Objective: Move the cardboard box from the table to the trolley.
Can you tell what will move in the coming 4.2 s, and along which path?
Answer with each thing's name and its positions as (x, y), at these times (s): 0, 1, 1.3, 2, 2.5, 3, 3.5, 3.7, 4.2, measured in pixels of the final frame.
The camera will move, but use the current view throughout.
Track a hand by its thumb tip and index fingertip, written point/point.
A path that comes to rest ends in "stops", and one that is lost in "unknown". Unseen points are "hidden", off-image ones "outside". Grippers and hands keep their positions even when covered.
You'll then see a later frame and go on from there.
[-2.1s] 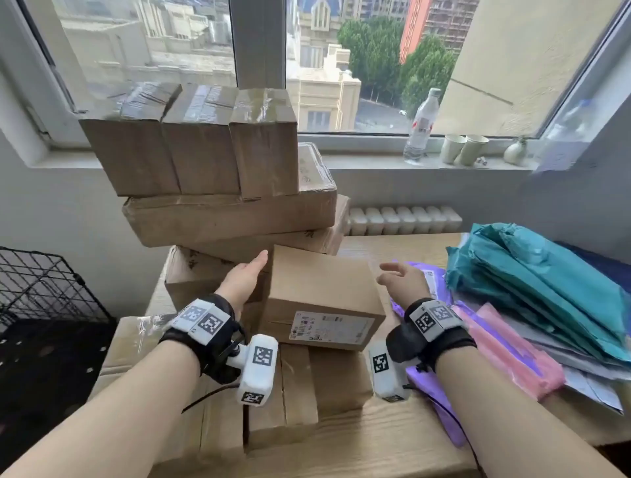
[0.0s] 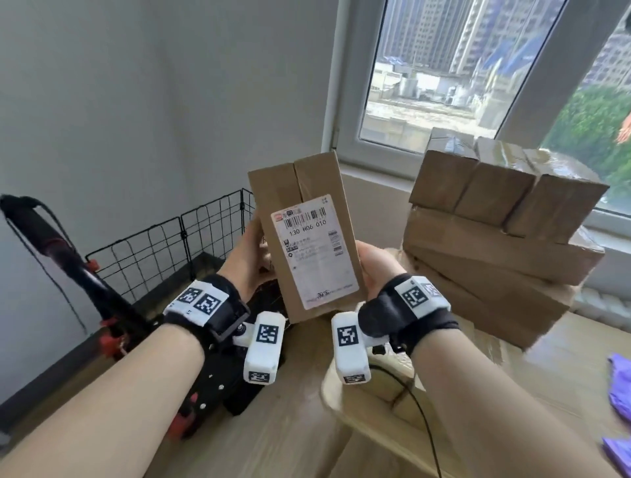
small cardboard box with red-logo label: (308, 237) (280, 185) (271, 194) (266, 260) (275, 287) (287, 296) (278, 281) stops
left hand: (266, 209)/(294, 223) (254, 160)/(270, 180) (246, 174)/(265, 190) (243, 245)/(257, 251) (254, 267)/(269, 280) (266, 280)/(264, 277) (262, 261)/(253, 265) (262, 243)/(260, 249) (283, 194)/(284, 197)
right hand: (341, 248)/(338, 253) (286, 174)/(285, 170) (276, 180)/(275, 174) (267, 241)/(265, 241) (279, 270)/(279, 270) (294, 279)/(297, 284) (280, 259)/(278, 262) (275, 241)/(273, 245) (297, 199)/(290, 199)

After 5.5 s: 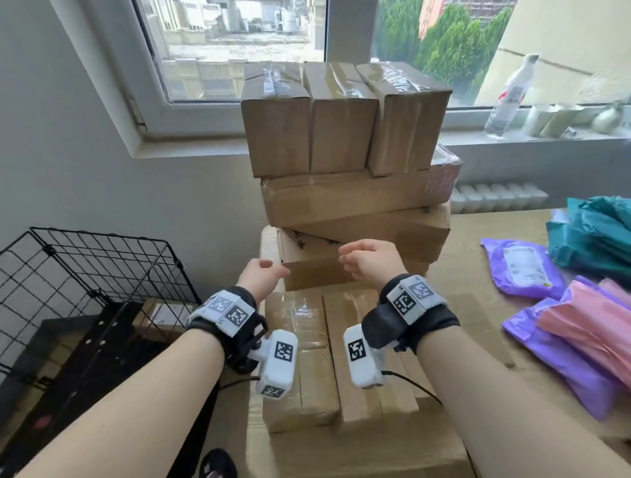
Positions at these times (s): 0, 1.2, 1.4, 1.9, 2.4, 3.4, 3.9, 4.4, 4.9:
taped cardboard box with label and torn sticker: (301, 357) (301, 357) (293, 359) (249, 290) (216, 286) (252, 308) (244, 310) (167, 265) (133, 263)
left hand: (289, 268)/(272, 262) (238, 298)/(243, 301) (237, 308)/(249, 312) (196, 249)/(226, 280) (179, 237)/(213, 272) (219, 256)/(230, 288) (198, 303)/(210, 306) (105, 290)/(130, 276) (67, 297)/(114, 278)
right hand: (345, 259)/(337, 255) (267, 309)/(298, 277) (252, 327)/(291, 283) (240, 281)/(264, 223) (235, 307)/(212, 226) (274, 274)/(282, 290) (266, 288)/(266, 295) (210, 243)/(204, 275) (177, 240)/(167, 258)

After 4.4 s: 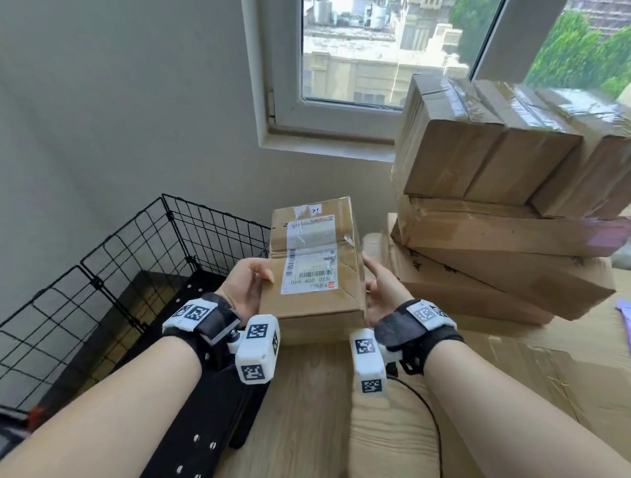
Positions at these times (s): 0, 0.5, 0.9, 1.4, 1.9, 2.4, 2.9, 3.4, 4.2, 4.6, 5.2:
taped cardboard box with label and torn sticker: (314, 266) (290, 260) (266, 264) (202, 239) (188, 257) (209, 285) (218, 296) (209, 289) (202, 286) stops
left hand: (272, 283)/(295, 275) (246, 284)/(279, 272) (232, 288)/(259, 271) (168, 252)/(182, 237) (165, 262)/(167, 260) (192, 287)/(182, 286) (210, 298)/(202, 301) (199, 291)/(199, 290) (224, 219)/(229, 213) (304, 256)/(311, 246) (440, 344)/(437, 340)
right hand: (354, 253)/(339, 281) (329, 245)/(313, 259) (307, 247)/(295, 256) (214, 211)/(218, 224) (191, 237)/(195, 234) (206, 267)/(207, 262) (224, 276)/(222, 274) (215, 268)/(208, 266) (250, 216)/(240, 210) (342, 248)/(328, 240) (545, 371)/(537, 358)

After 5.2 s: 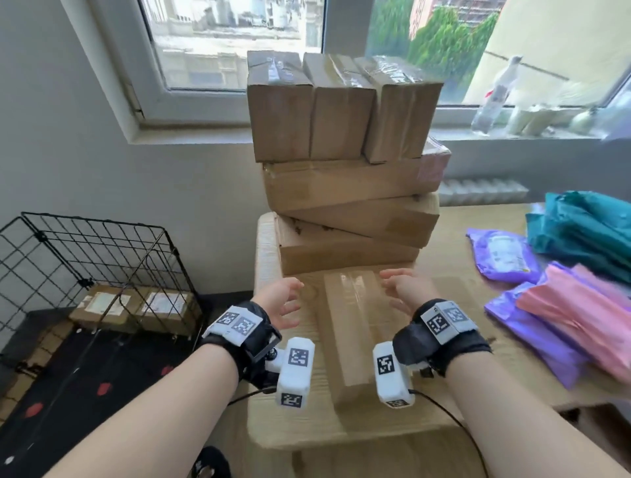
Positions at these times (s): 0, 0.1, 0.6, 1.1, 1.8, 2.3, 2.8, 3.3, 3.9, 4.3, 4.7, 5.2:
cardboard box with yellow-logo label: (357, 330) (357, 330) (326, 330) (318, 329) (203, 288) outside outside (54, 262) (88, 290) (95, 292) stops
left hand: (302, 287)/(305, 285) (316, 290)/(314, 289) (325, 285)/(287, 284) (315, 293)/(272, 280) (155, 273)/(156, 273) outside outside (24, 261)/(3, 266) (78, 292)/(74, 292) (87, 293)/(91, 295) (63, 285)/(61, 287) (18, 266)/(29, 265)
right hand: (387, 287)/(378, 278) (390, 295)/(383, 283) (363, 303)/(350, 291) (359, 303)/(344, 291) (238, 266)/(238, 277) (0, 229)/(64, 244) outside (79, 245)/(87, 244) (114, 272)/(111, 270) (121, 273)/(122, 271) unknown

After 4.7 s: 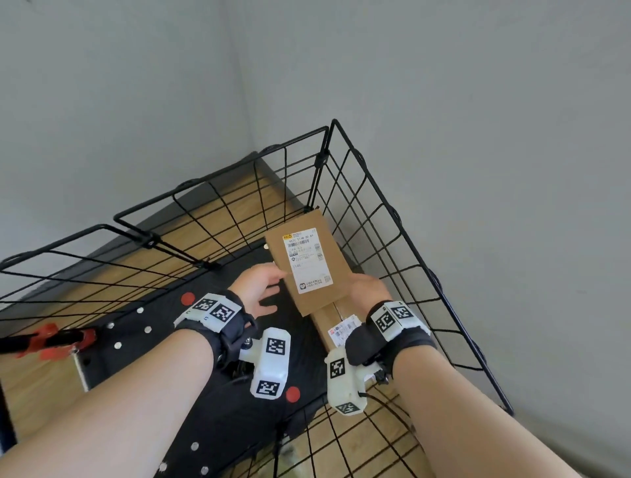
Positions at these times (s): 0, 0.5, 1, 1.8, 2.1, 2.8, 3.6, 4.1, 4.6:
left hand: (286, 276)/(283, 268) (251, 343)/(268, 330) unknown

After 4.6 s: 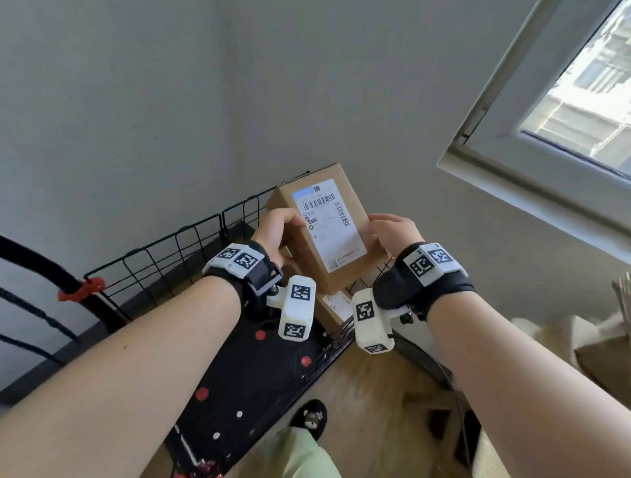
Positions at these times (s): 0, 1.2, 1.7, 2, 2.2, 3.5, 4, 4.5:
small cardboard box with blue-topped label: (327, 227) (335, 293) (336, 293) (335, 292) (335, 292) (335, 292) (335, 292) hidden
left hand: (308, 224)/(313, 218) (327, 278)/(329, 287) (321, 280)/(325, 281) (302, 268)/(303, 270) (301, 257)/(304, 259) (584, 388)/(619, 392) outside outside
right hand: (370, 227)/(360, 215) (344, 267)/(342, 272) (347, 268)/(347, 275) (347, 265)/(347, 274) (345, 252)/(343, 256) outside outside outside

